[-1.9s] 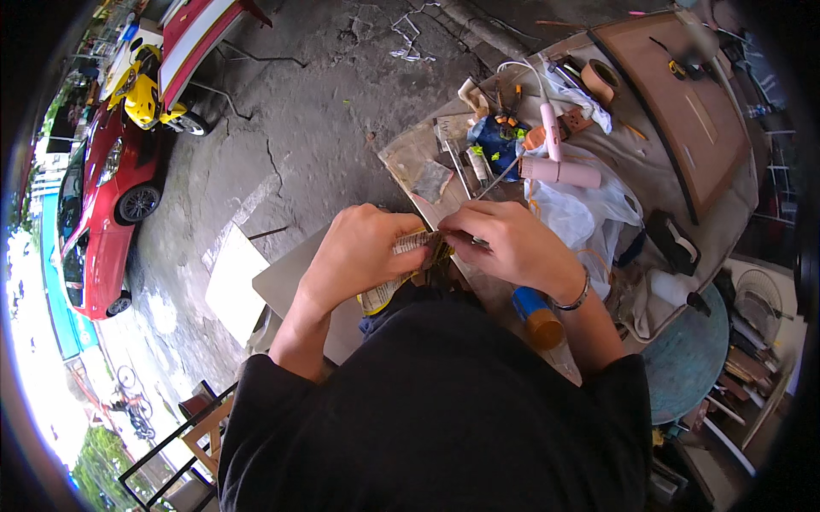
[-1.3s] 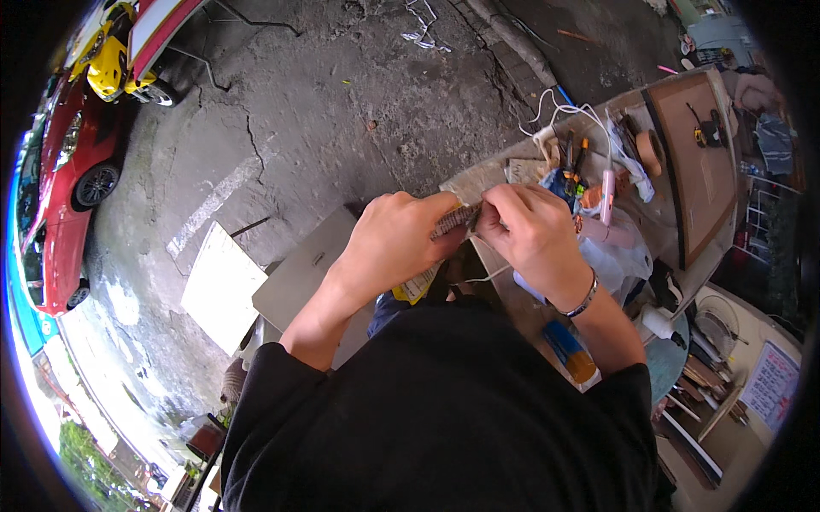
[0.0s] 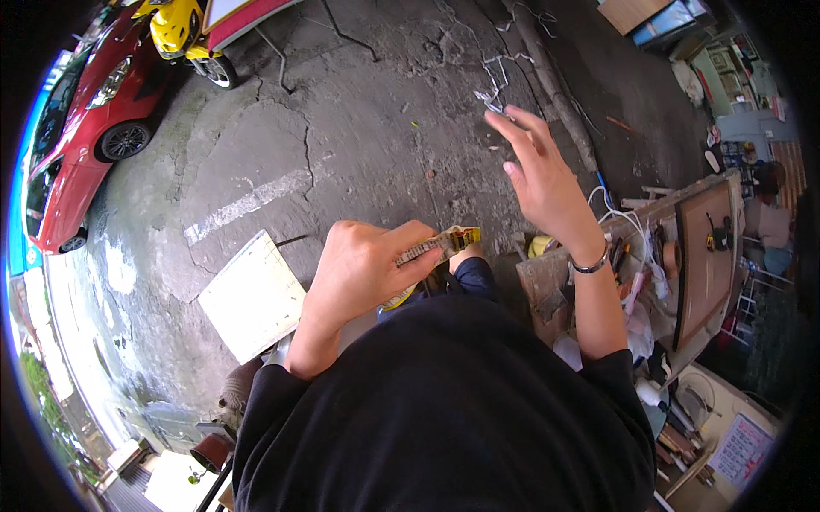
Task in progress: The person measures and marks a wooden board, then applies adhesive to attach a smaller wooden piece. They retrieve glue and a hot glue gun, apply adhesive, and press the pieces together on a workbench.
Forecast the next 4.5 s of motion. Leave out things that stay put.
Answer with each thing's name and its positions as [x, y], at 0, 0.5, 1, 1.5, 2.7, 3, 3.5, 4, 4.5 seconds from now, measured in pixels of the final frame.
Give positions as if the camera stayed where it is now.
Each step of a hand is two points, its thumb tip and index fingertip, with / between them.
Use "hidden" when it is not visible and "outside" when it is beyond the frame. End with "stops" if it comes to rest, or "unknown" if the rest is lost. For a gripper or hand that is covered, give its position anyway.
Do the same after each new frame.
yellow wood glue pouch: [420, 262] [390, 162] outside outside [625, 57] [667, 98] [708, 153] [709, 219] [693, 249]
left hand: [434, 255]/[424, 240] [405, 153]/[386, 145] outside outside [634, 61]/[631, 63] [679, 100]/[674, 102] [716, 158]/[709, 157] [717, 228]/[709, 222] [697, 256]/[692, 249]
right hand: [498, 163]/[501, 151] [431, 134]/[428, 123] outside outside [636, 69]/[635, 68] [674, 114]/[672, 115] [712, 164]/[707, 164] [708, 232]/[702, 231] [691, 255]/[686, 255]

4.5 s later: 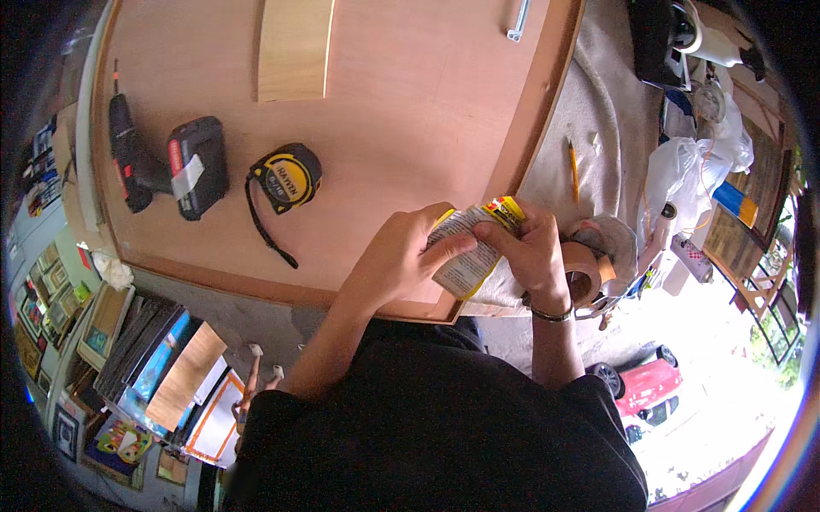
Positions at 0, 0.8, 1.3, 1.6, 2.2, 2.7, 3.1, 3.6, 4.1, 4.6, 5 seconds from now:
yellow wood glue pouch: [469, 247] [484, 234] [494, 218] [506, 193] [536, 139] [535, 137] [509, 152] [497, 158] [470, 154] [467, 184] [489, 193]
left hand: [472, 233]/[456, 232] [472, 193]/[477, 221] [477, 173]/[480, 200] [491, 145]/[489, 173] [504, 81]/[513, 117] [503, 85]/[511, 120] [506, 129]/[489, 143] [476, 179]/[471, 169] [461, 139]/[446, 139] [482, 166]/[468, 152] [494, 175]/[486, 168]
right hand: [475, 227]/[477, 219] [479, 195]/[477, 199] [488, 172]/[486, 181] [505, 144]/[504, 147] [516, 81]/[521, 96] [514, 83]/[522, 97] [513, 138]/[509, 114] [513, 137]/[495, 104] [483, 149]/[474, 150] [511, 177]/[512, 185] [519, 173]/[507, 168]

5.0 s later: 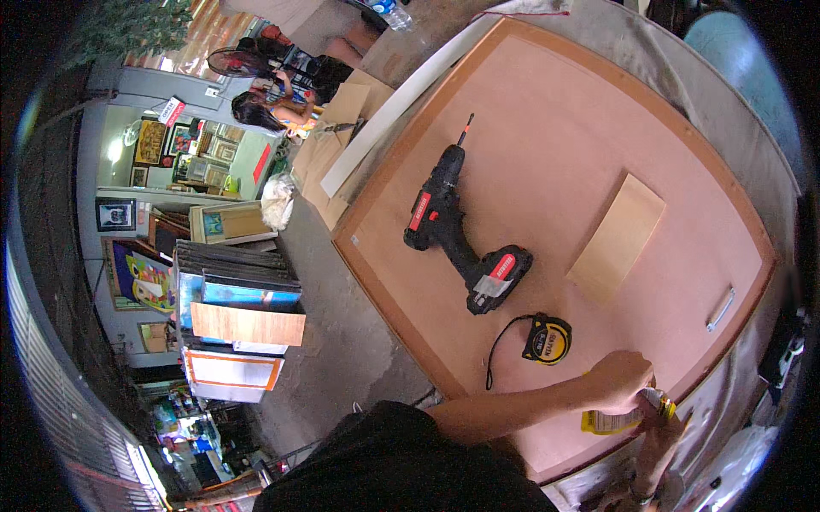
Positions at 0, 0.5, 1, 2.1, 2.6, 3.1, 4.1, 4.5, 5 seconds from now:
yellow wood glue pouch: [625, 412] [627, 423] [621, 419] [682, 391] [686, 388] [686, 391] [677, 401] [703, 381] [693, 372]
left hand: [638, 403]/[636, 395] [634, 413]/[634, 406] [648, 401]/[636, 400] [676, 348]/[684, 373] [679, 348]/[688, 377] [680, 350]/[684, 382] [676, 375]/[668, 399] [594, 411]/[595, 405] [557, 406]/[564, 399]
right hand: [650, 409]/[645, 401] [654, 414]/[653, 411] [653, 396]/[651, 392] [684, 348]/[682, 363] [688, 346]/[687, 363] [688, 350]/[686, 363] [706, 384]/[697, 377] [715, 372]/[718, 374] [706, 357]/[711, 360]

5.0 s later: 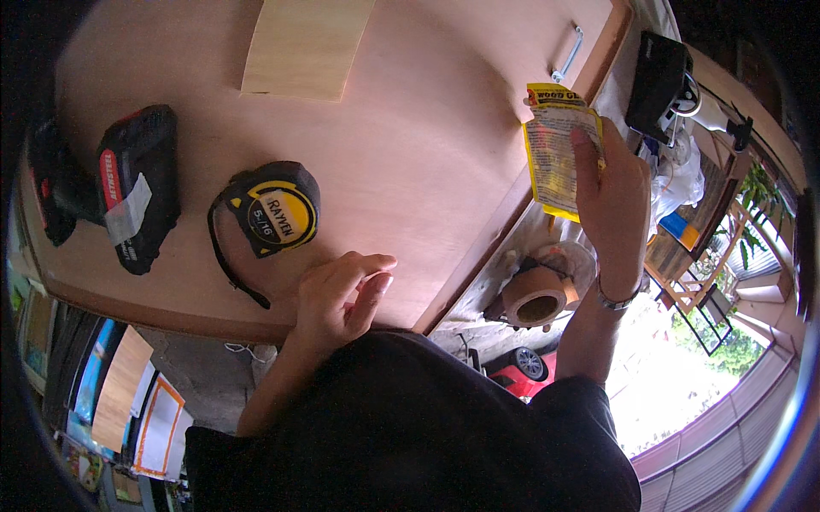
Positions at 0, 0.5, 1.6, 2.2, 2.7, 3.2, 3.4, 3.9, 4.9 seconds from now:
yellow wood glue pouch: [562, 151] [560, 163] [521, 217] [486, 248] [472, 257] [523, 238] [558, 201] [557, 170] [499, 267]
right hand: [580, 131]/[584, 131] [579, 131]/[582, 130] [537, 189]/[544, 190] [503, 237]/[506, 226] [490, 256]/[495, 244] [540, 216]/[548, 203] [583, 169]/[588, 168] [581, 133]/[584, 133] [514, 239]/[522, 232]

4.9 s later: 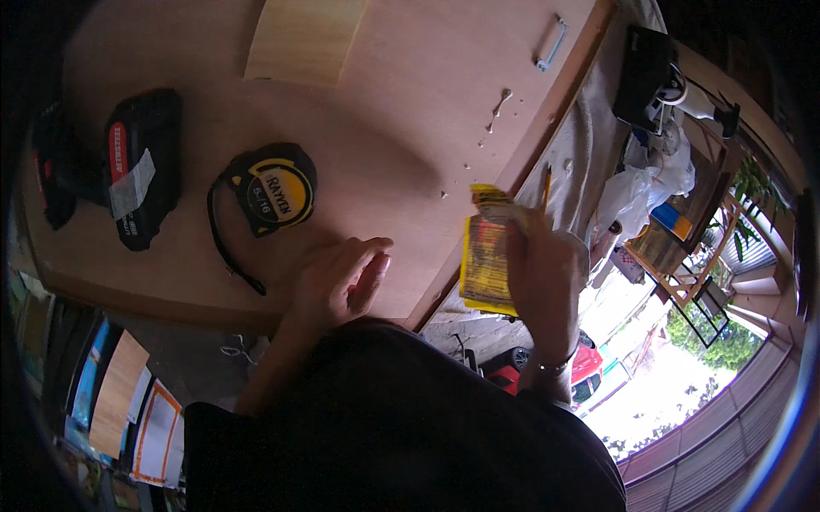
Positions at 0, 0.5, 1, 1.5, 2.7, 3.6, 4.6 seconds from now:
yellow wood glue pouch: [492, 252] [532, 280] [473, 406] [568, 338] hidden hidden hidden
small rectangular plywood piece: [305, 33] [305, 33] [305, 33] [305, 33] [305, 33] outside [455, 145]
left hand: [383, 255]/[384, 240] [395, 258]/[397, 239] [439, 413]/[449, 402] [327, 303]/[331, 275] [240, 65]/[208, 44] [351, 12]/outside [430, 161]/[438, 114]
right hand: [506, 224]/[514, 218] [567, 275]/[556, 249] [522, 396]/[528, 382] [578, 370]/[577, 360] [581, 303]/[581, 295] [326, 94]/[462, 49] [416, 235]/[486, 172]

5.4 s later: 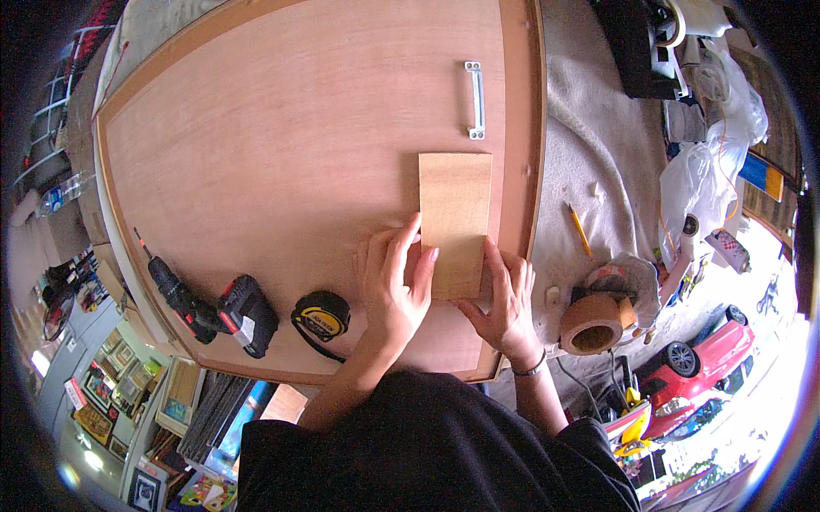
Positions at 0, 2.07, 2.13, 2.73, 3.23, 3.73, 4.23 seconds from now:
small rectangular plywood piece: [454, 225] [456, 221] [457, 220] [453, 221] [454, 232] [455, 256] [458, 252]
left hand: [430, 251]/[418, 215] [457, 273]/[436, 211] [457, 274]/[437, 211] [420, 244]/[441, 206] [438, 250]/[442, 208] [431, 247]/[433, 204] [436, 249]/[444, 206]
right hand: [457, 303]/[491, 237] [465, 297]/[489, 239] [466, 297]/[489, 239] [475, 285]/[489, 222] [487, 282]/[488, 225] [497, 260]/[487, 227] [488, 255]/[481, 230]

